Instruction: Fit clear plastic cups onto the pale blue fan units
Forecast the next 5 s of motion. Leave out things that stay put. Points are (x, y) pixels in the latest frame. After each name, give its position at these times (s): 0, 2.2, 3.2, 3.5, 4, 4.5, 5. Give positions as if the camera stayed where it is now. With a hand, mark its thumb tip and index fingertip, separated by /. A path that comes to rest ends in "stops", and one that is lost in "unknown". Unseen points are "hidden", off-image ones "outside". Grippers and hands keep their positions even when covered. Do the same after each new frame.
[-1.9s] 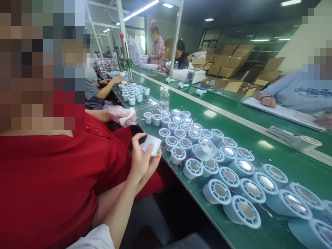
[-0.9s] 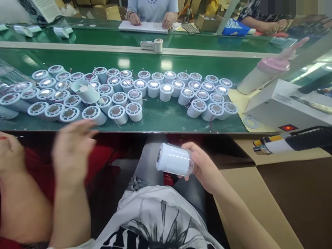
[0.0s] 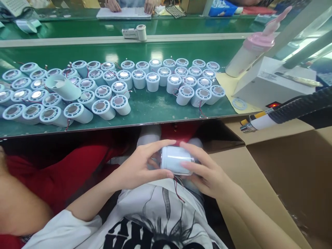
pale blue fan unit with clear cup: (176, 160) (189, 50) stops
pale blue fan unit: (153, 82) (167, 121) (175, 142) (174, 144) (177, 144) (179, 148) (181, 152)
clear plastic cup: hidden (233, 156) (186, 146) (182, 145) (182, 145) (182, 149) (185, 153)
left hand: (173, 177)/(177, 142) (165, 113)/(168, 110) (179, 156)/(180, 133) (178, 157)/(178, 134) (177, 153)/(179, 134) (176, 164)/(183, 134) (175, 168)/(185, 137)
right hand: (185, 180)/(185, 155) (221, 162)/(215, 144) (191, 139)/(193, 148) (185, 148)/(183, 149) (188, 149)/(186, 144) (189, 160)/(187, 142) (194, 158)/(189, 144)

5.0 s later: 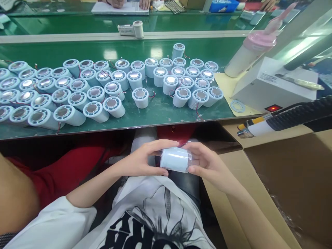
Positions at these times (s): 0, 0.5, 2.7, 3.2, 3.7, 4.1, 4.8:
pale blue fan unit: (175, 160) (174, 161) hidden (166, 42) stops
pale blue fan unit: (141, 98) (141, 98) hidden (138, 100) (165, 139) (172, 148) (176, 152)
clear plastic cup: (178, 160) (178, 162) hidden (168, 45) stops
right hand: (187, 167)/(183, 151) (188, 153)/(182, 152) (275, 174)/(273, 176) unknown

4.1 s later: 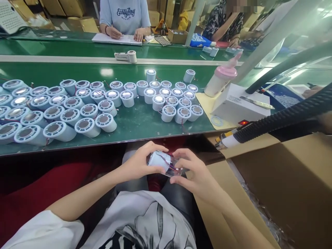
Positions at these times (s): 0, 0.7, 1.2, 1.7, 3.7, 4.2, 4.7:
pale blue fan unit: (160, 162) (163, 166) (164, 172) (165, 174) (160, 73) stops
pale blue fan unit: (168, 113) (168, 113) (168, 113) (168, 113) (168, 113) (167, 112) (166, 133)
clear plastic cup: (172, 168) (170, 167) (171, 173) (171, 175) (160, 75) stops
left hand: (166, 170)/(168, 154) (163, 176)/(167, 152) (159, 192)/(169, 156) (158, 193)/(170, 159) unknown
right hand: (172, 172)/(175, 174) (172, 179)/(169, 162) (174, 184)/(172, 164) (177, 171)/(173, 165) unknown

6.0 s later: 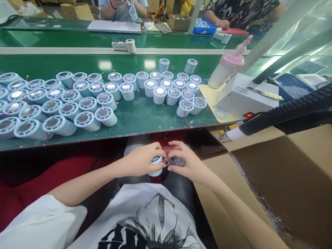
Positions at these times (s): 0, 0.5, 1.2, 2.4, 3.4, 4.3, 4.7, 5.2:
pale blue fan unit: (156, 166) (157, 165) (161, 159) (168, 167) (168, 169) (186, 151) (201, 144) (195, 157)
clear plastic cup: (176, 161) (174, 161) (169, 163) (172, 168) (171, 170) (191, 154) (208, 149) (205, 160)
left hand: (165, 164)/(166, 162) (162, 167)/(166, 164) (164, 176)/(170, 150) (162, 186)/(174, 153) (159, 186)/(173, 154) (187, 159)/(193, 137) (213, 147)/(217, 136) (197, 170)/(212, 148)
right hand: (170, 166)/(166, 159) (167, 166)/(165, 163) (172, 160)/(175, 169) (175, 183)/(176, 160) (177, 162)/(174, 163) (197, 147)/(184, 153) (213, 145)/(202, 144) (212, 150)/(199, 163)

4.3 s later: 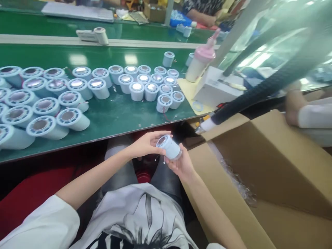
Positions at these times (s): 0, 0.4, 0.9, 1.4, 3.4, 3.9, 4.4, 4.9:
pale blue fan unit: (169, 147) (189, 137) (185, 152) (170, 165) hidden (151, 59) stops
pale blue fan unit: (137, 91) (137, 91) (137, 91) (137, 91) (137, 91) (134, 91) (130, 124) (141, 174)
clear plastic cup: (172, 150) (191, 142) (188, 154) (173, 166) hidden (152, 62) stops
left hand: (166, 156)/(173, 133) (191, 140)/(195, 129) (177, 166)/(189, 143) (165, 183)/(174, 151) unknown
right hand: (178, 142)/(165, 150) (193, 138)/(183, 138) (191, 144)/(180, 158) (196, 170)/(177, 152) (229, 166)/(230, 166) unknown

